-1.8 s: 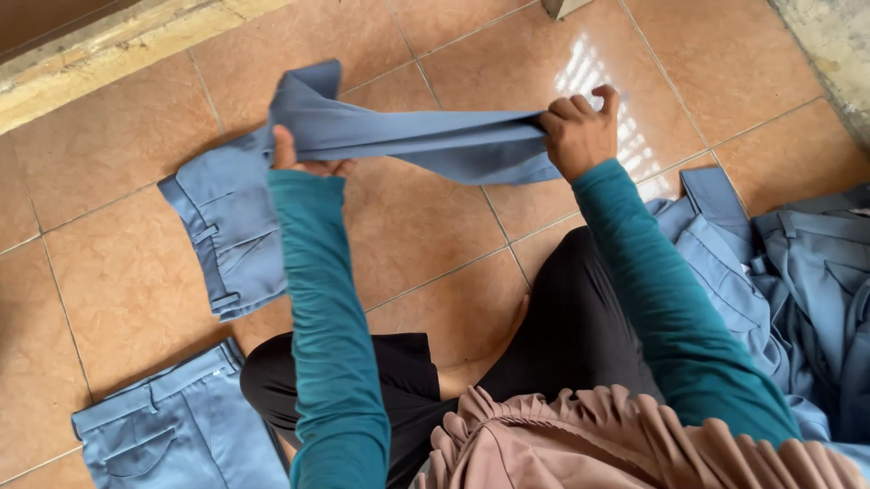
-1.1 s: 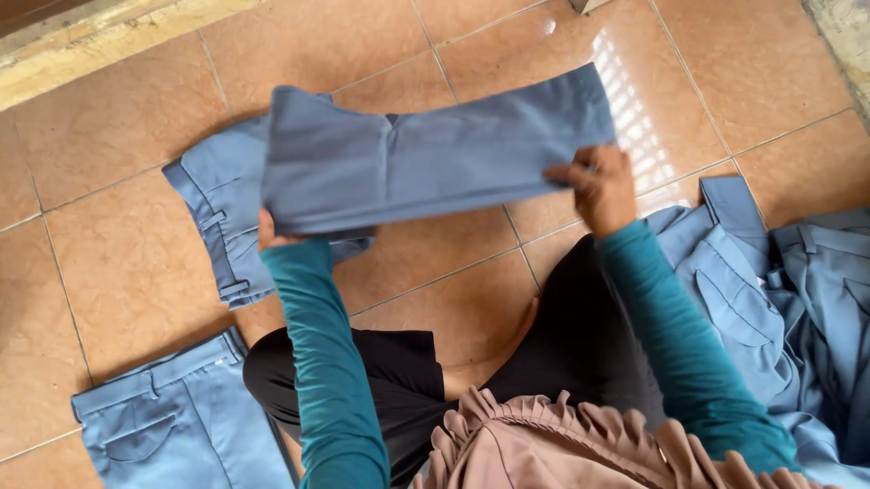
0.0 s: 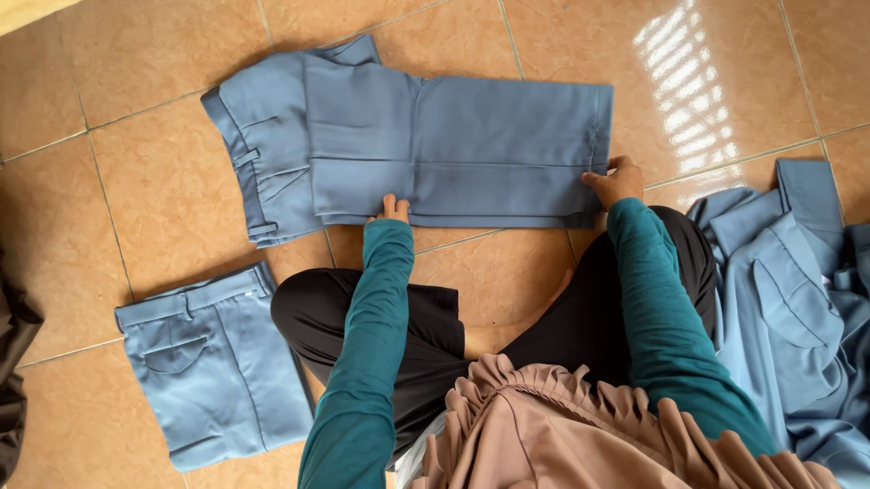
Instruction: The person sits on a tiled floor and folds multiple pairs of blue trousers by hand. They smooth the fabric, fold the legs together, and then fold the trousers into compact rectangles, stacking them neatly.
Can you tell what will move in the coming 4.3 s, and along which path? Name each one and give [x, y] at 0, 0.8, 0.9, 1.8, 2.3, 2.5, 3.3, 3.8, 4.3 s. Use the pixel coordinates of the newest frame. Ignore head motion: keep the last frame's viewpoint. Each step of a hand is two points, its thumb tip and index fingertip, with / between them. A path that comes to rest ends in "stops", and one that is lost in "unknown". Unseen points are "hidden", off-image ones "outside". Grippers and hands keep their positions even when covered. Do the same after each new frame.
blue trousers: [405, 147] [401, 145] [404, 148] [408, 142] [539, 120] [560, 118] [509, 127] [442, 134] [437, 137]
left hand: [399, 230]/[404, 208] [389, 213]/[389, 210] [391, 211]/[391, 210] [415, 213]/[403, 184] [540, 208]/[541, 186] [562, 207]/[565, 183] [622, 179]/[630, 158] [463, 160]/[448, 149] [500, 145]/[491, 117]
right hand: [586, 174]/[608, 166] [581, 174]/[598, 154] [582, 177]/[598, 156] [582, 155]/[597, 146] [857, 86]/outside outside [734, 9]/outside [536, 123]/[538, 102] [512, 124]/[518, 97]

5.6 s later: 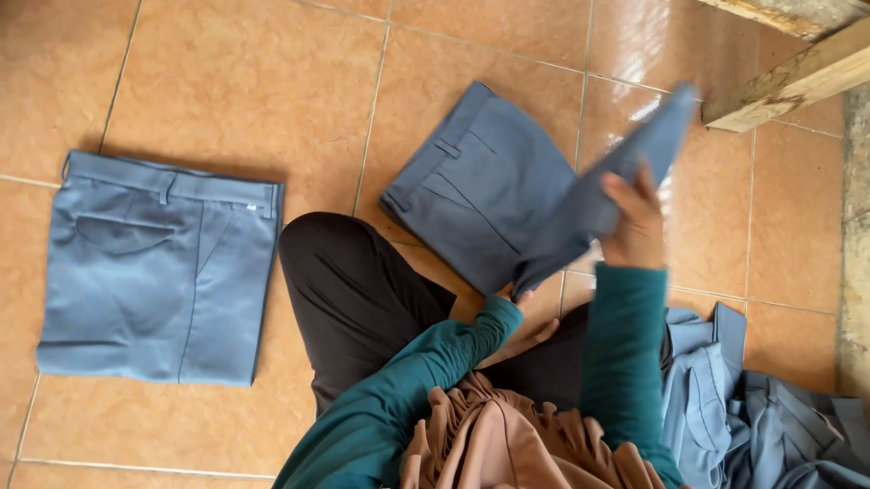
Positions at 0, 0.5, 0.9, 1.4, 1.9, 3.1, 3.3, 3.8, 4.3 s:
blue trousers: [517, 197] [504, 211] [528, 211] [495, 220] [496, 167] [460, 200] [305, 193] [174, 273] [166, 276]
left hand: [523, 287]/[520, 291] [534, 313]/[516, 311] [455, 221]/[424, 197] [450, 224]/[425, 215] [556, 171]/[527, 128] [393, 208]/[380, 198] [260, 244]/[252, 236] [181, 356]/[152, 365] [184, 355]/[131, 383]
right hand: [608, 190]/[627, 160] [505, 251]/[526, 229] [514, 260]/[533, 232] [514, 308]/[518, 252] [506, 273]/[513, 254] [547, 164]/[547, 160] [416, 102]/[421, 74] [260, 214]/[289, 185] [261, 201]/[285, 173]

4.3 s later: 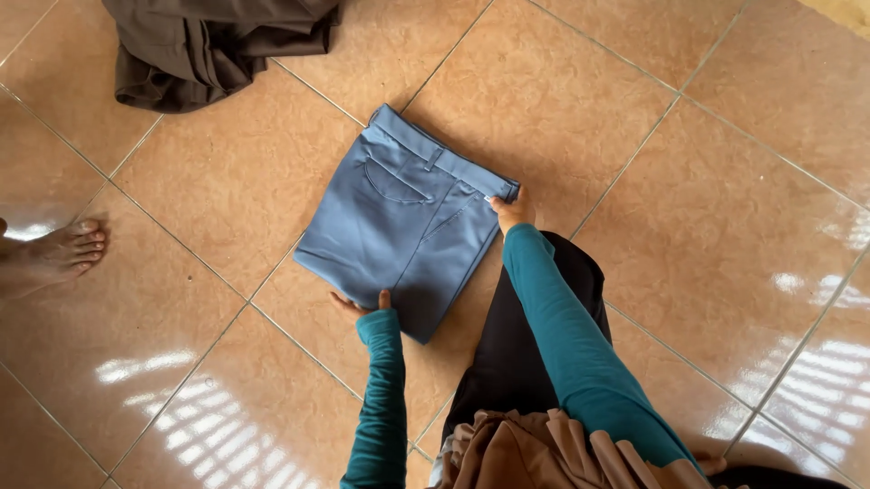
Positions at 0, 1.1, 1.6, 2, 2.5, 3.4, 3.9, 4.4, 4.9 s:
blue trousers: [404, 221] [391, 207] stops
left hand: [384, 286]/[341, 287] [554, 212]/[528, 173] [704, 281]/[696, 236] [834, 448]/[868, 408] outside [835, 451]/[840, 423] outside outside outside
right hand: [490, 196]/[518, 181] [598, 218]/[626, 193] [738, 300]/[778, 290] outside outside outside outside outside outside

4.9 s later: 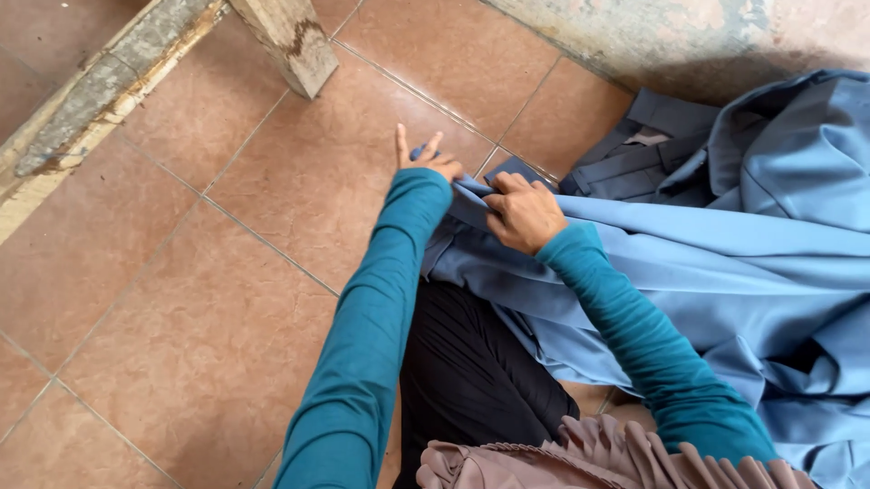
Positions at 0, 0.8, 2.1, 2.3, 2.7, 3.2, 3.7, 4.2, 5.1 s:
blue trousers: [652, 278] [336, 211] [134, 445] [78, 459] [176, 431] [193, 414] [202, 401] [197, 409] [194, 417]
left hand: [444, 183]/[460, 179] [101, 280]/[121, 272] [152, 477]/[121, 446] [89, 483]/[47, 461] [234, 478]/[214, 458] [287, 392]/[263, 374] [350, 337]/[327, 318] [339, 302]/[340, 291] [301, 408]/[269, 390]
right hand: [491, 219]/[500, 214] [445, 149]/[434, 138] [356, 285]/[358, 287] [295, 239]/[297, 247] [392, 268]/[384, 279] [384, 255]/[405, 224] [376, 240]/[372, 220] [258, 301]/[244, 235] [360, 288]/[368, 268]

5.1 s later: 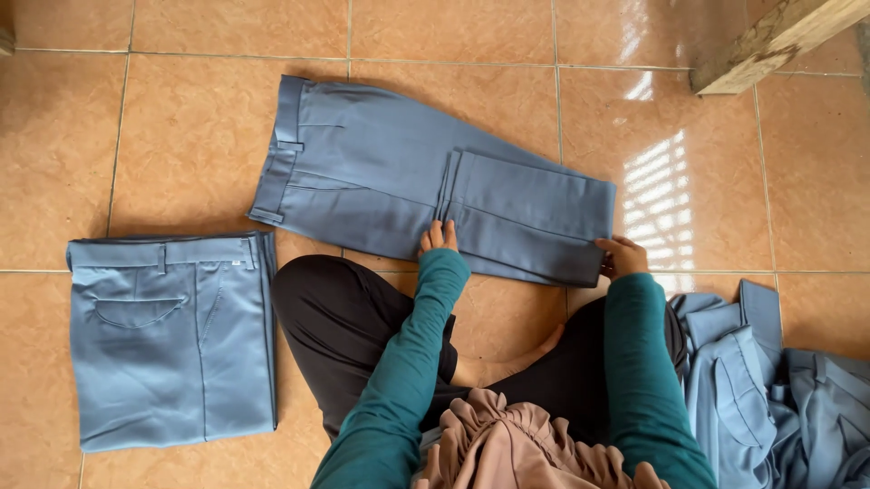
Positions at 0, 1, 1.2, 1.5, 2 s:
blue trousers: [428, 187] [485, 210] [501, 206] [511, 212] [461, 227]
left hand: [453, 259]/[452, 225] [496, 290]/[489, 298] [429, 221]/[414, 213] [449, 238]/[415, 222] [430, 252]/[413, 251]
right hand: [598, 241]/[609, 235] [501, 258]/[512, 226] [527, 253]/[525, 220] [501, 283]/[528, 245] [520, 307]/[504, 256]

